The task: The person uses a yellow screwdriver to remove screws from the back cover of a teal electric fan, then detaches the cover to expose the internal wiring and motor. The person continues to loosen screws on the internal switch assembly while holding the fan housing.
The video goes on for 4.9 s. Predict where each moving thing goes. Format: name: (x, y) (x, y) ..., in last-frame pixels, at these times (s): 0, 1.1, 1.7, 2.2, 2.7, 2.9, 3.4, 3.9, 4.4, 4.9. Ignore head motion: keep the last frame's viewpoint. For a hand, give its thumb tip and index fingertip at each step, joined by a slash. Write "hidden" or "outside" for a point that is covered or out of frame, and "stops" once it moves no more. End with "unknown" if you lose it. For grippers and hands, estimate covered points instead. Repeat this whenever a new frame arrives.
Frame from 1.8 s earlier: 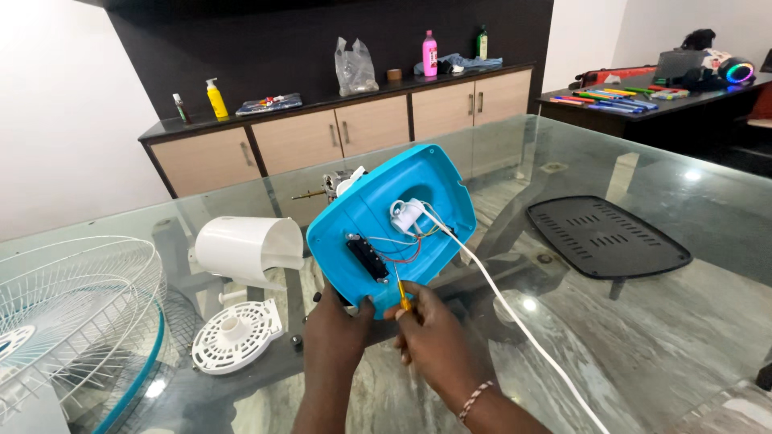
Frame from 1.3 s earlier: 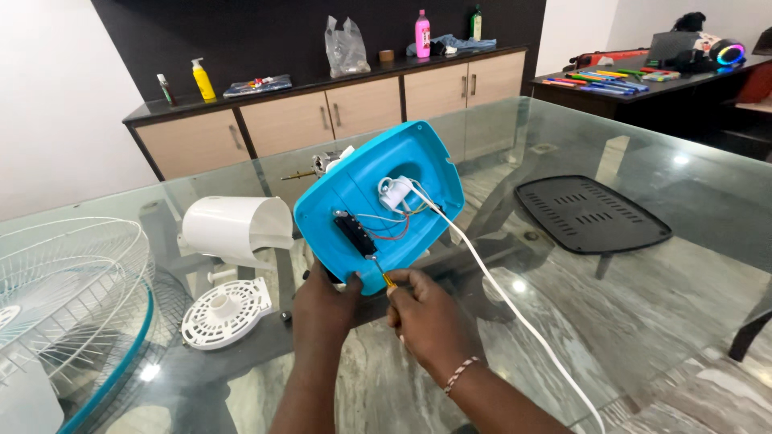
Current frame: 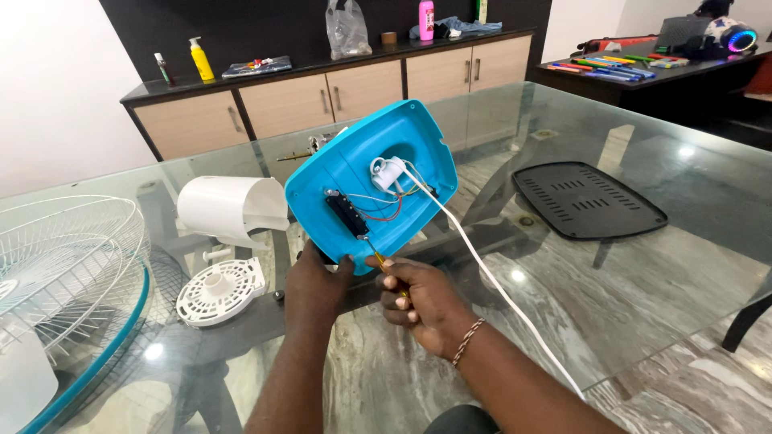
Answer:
yellow screwdriver: (382, 263) (373, 249) (379, 261) (384, 270) (385, 270) (375, 249) (378, 245) (388, 277) (375, 244) (387, 257)
right hand: (386, 264)/(370, 265) (383, 268)/(380, 256) (378, 250)/(364, 255) (382, 260)/(370, 263) (381, 257)/(371, 262) (376, 258)/(371, 267) (390, 268)/(385, 252) (385, 258)/(374, 256) (386, 265)/(375, 248) (392, 258)/(385, 266)

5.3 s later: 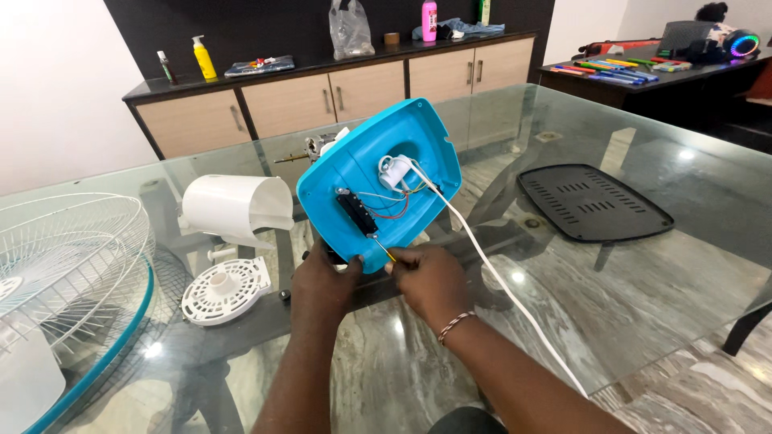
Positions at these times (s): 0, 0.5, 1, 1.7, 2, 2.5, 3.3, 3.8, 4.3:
yellow screwdriver: (391, 256) (398, 261) (389, 261) (394, 268) (396, 268) (395, 267) (386, 254) (385, 245) (381, 242)

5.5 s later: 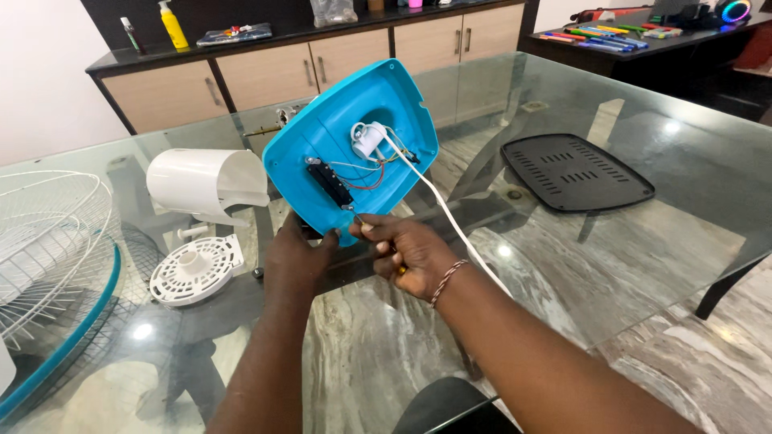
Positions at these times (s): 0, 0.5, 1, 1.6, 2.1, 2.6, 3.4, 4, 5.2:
yellow screwdriver: (380, 244) (354, 215) (365, 226) (377, 238) (366, 230) (356, 212) (366, 260) (377, 243) (363, 227)
right hand: (368, 231)/(359, 222) (365, 243)/(355, 226) (367, 242)/(360, 215) (376, 235)/(365, 226) (363, 236)/(360, 224) (380, 247)/(364, 218) (356, 243)/(347, 234) (365, 230)/(360, 228) (366, 235)/(358, 231)

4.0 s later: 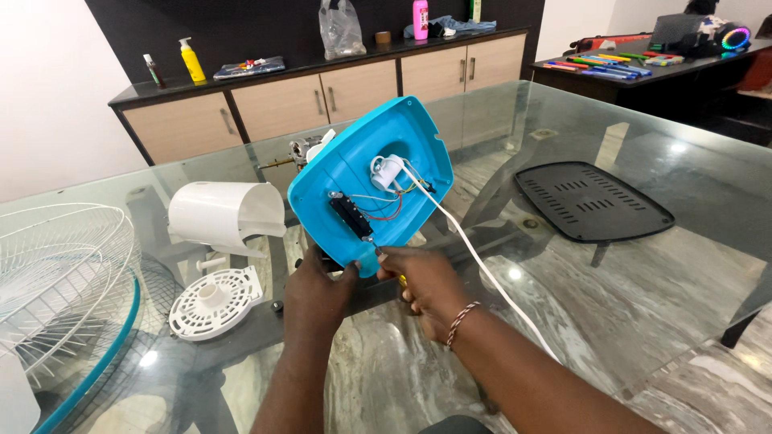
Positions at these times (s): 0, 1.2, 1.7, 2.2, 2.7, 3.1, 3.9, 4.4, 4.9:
yellow screwdriver: (396, 272) (382, 257) (377, 249) (394, 264) (376, 246) (393, 260) (396, 266) (391, 241) (389, 240)
right hand: (385, 259)/(379, 256) (385, 264)/(377, 260) (394, 267)/(384, 254) (399, 252)/(388, 257) (403, 272)/(384, 250) (391, 271)/(388, 260) (394, 278)/(389, 256) (370, 240)/(384, 248) (372, 246)/(380, 249)

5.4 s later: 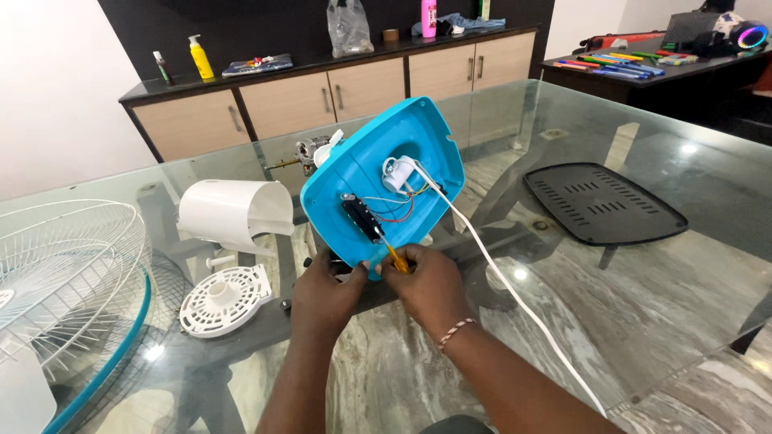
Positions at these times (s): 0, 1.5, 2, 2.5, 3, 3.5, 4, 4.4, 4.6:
teal fan base with motor: (382, 186) (377, 179) (384, 160) (377, 164) (375, 165) (372, 168) (367, 160) stops
yellow screwdriver: (394, 256) (371, 220) (384, 213) (384, 220) (380, 215) (373, 215) (367, 194) (355, 199) (351, 197)
left hand: (365, 266)/(347, 257) (344, 247)/(307, 228) (342, 195)/(321, 167) (342, 192)/(338, 178) (339, 194)/(336, 175) (340, 197)/(335, 180) (334, 197)/(331, 179) (333, 193)/(322, 174) (332, 195)/(322, 178)
right hand: (379, 269)/(392, 267) (360, 202)/(370, 177) (366, 206)/(374, 195) (367, 209)/(375, 201) (360, 210)/(370, 199) (352, 213)/(349, 190) (379, 178)/(345, 202) (368, 203)/(373, 203) (362, 201)/(364, 198)

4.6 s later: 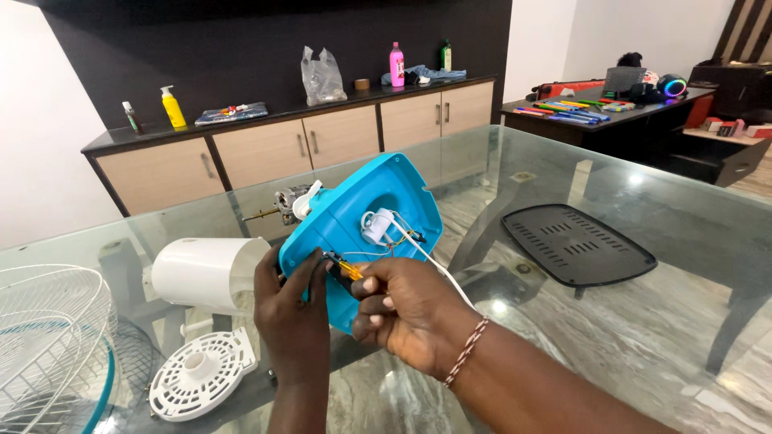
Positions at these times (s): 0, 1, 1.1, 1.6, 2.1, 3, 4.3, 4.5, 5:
yellow screwdriver: (351, 271) hidden hidden (348, 275) (337, 268) (348, 270) (373, 287) (352, 280) (330, 266)
right hand: (363, 275)/(365, 271) (342, 315)/(336, 273) (346, 309)/(337, 275) (363, 276)/(340, 279) (348, 281)/(348, 281) (348, 268)/(343, 273) (359, 264)/(337, 269) (356, 262)/(333, 268) (334, 272)/(337, 280)

